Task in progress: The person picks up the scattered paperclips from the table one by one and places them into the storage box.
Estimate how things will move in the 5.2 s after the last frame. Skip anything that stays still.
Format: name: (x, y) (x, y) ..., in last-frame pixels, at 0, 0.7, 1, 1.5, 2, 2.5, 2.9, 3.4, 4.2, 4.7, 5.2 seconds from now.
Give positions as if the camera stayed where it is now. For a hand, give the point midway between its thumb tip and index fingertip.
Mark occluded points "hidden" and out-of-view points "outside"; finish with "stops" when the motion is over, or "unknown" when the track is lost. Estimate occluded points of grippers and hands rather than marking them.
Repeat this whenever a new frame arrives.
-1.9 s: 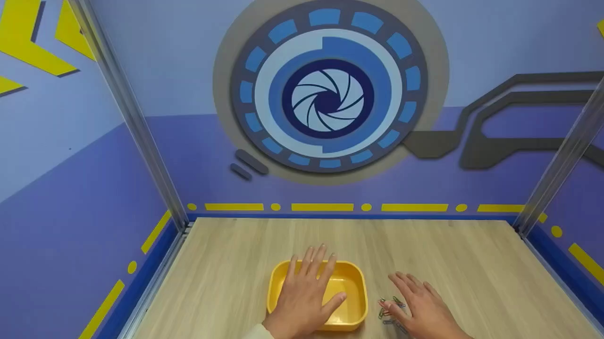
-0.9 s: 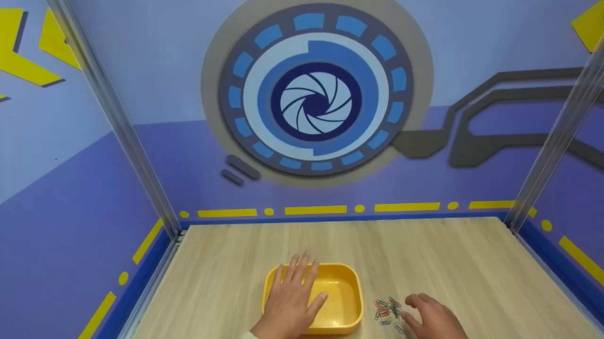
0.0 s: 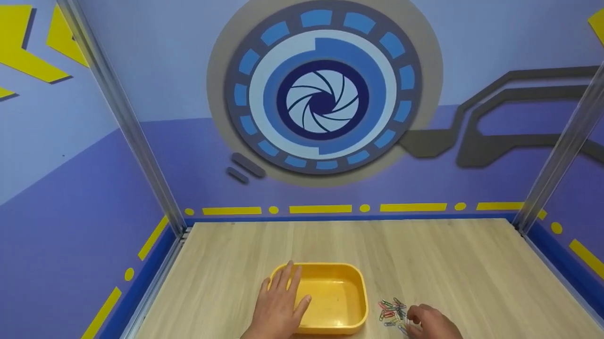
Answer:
left hand: (311, 284) (303, 288) (297, 289) (289, 294) (283, 297) (285, 299) (289, 303) stops
right hand: (410, 328) (408, 334) (407, 334) (404, 334) (403, 333) (403, 332) (404, 329) (402, 322) (386, 308) (381, 300) (376, 299)

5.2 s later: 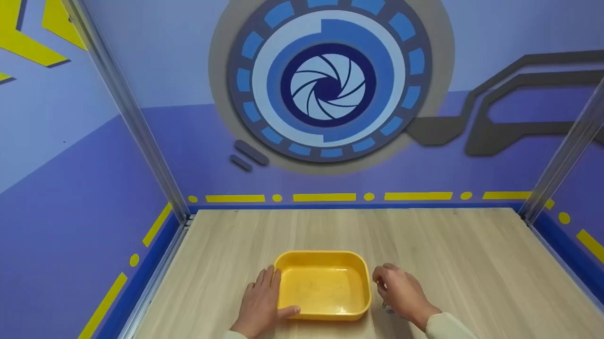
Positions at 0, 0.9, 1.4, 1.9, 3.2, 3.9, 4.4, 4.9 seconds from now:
right hand: (380, 287) (365, 286) (357, 287) (357, 287) (408, 305) (407, 317) stops

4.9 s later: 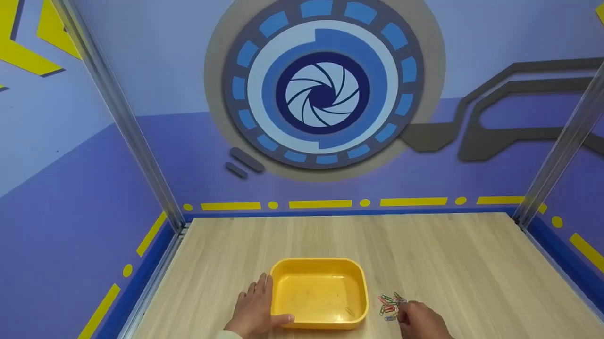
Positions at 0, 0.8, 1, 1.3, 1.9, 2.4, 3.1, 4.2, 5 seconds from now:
blue paperclip: (401, 314) (402, 315) (402, 315) (401, 316) (399, 314) (398, 313) (395, 308) (386, 297) (373, 293)
right hand: (404, 328) (404, 328) (404, 327) (402, 327) (399, 325) (398, 324) (393, 317) (382, 301) (370, 295)

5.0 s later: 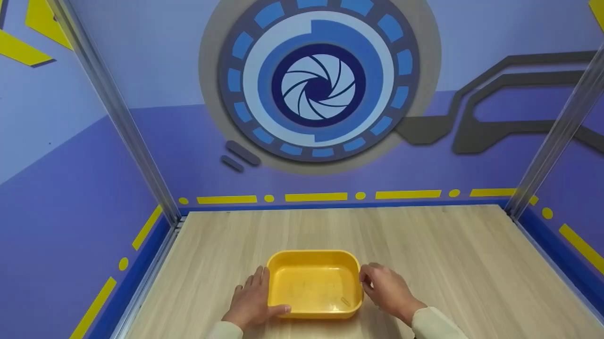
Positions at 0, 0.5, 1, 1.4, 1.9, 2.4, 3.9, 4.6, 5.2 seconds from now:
blue paperclip: (368, 283) (362, 280) (354, 276) (348, 273) (344, 273) (347, 295) stops
right hand: (365, 285) (360, 284) (351, 279) (345, 275) (341, 275) (346, 274) (403, 298) (403, 303) (407, 304)

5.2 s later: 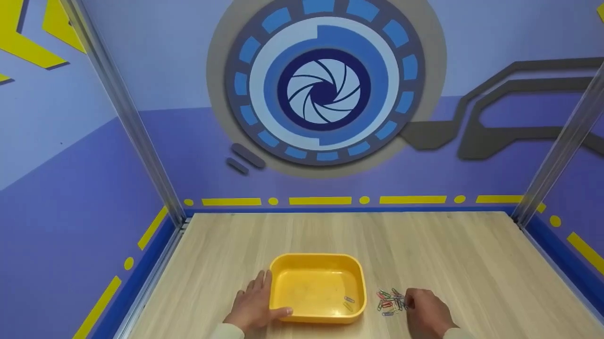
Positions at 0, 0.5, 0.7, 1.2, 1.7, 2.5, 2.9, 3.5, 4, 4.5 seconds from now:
white paperclip: (406, 303) (403, 301) (398, 297) (393, 295) (385, 289) (363, 283) (356, 281) (347, 278) (341, 280) (334, 293)
right hand: (410, 311) (406, 307) (399, 304) (390, 302) (383, 293) (362, 285) (355, 285) (348, 281) (341, 283) (346, 279)

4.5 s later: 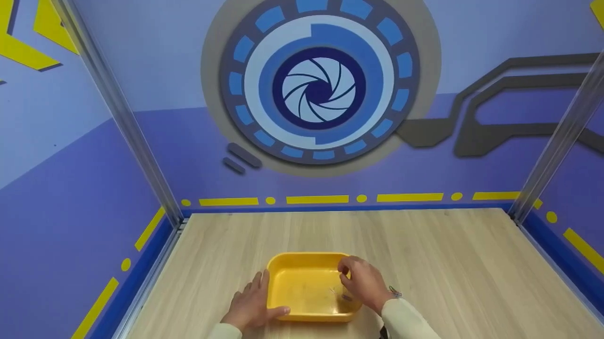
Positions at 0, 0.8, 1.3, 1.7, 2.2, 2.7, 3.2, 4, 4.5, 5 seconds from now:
right hand: (343, 277) (355, 273) (364, 272) (374, 275) (384, 283) (392, 289) (394, 294) (394, 303) (396, 300) (389, 293)

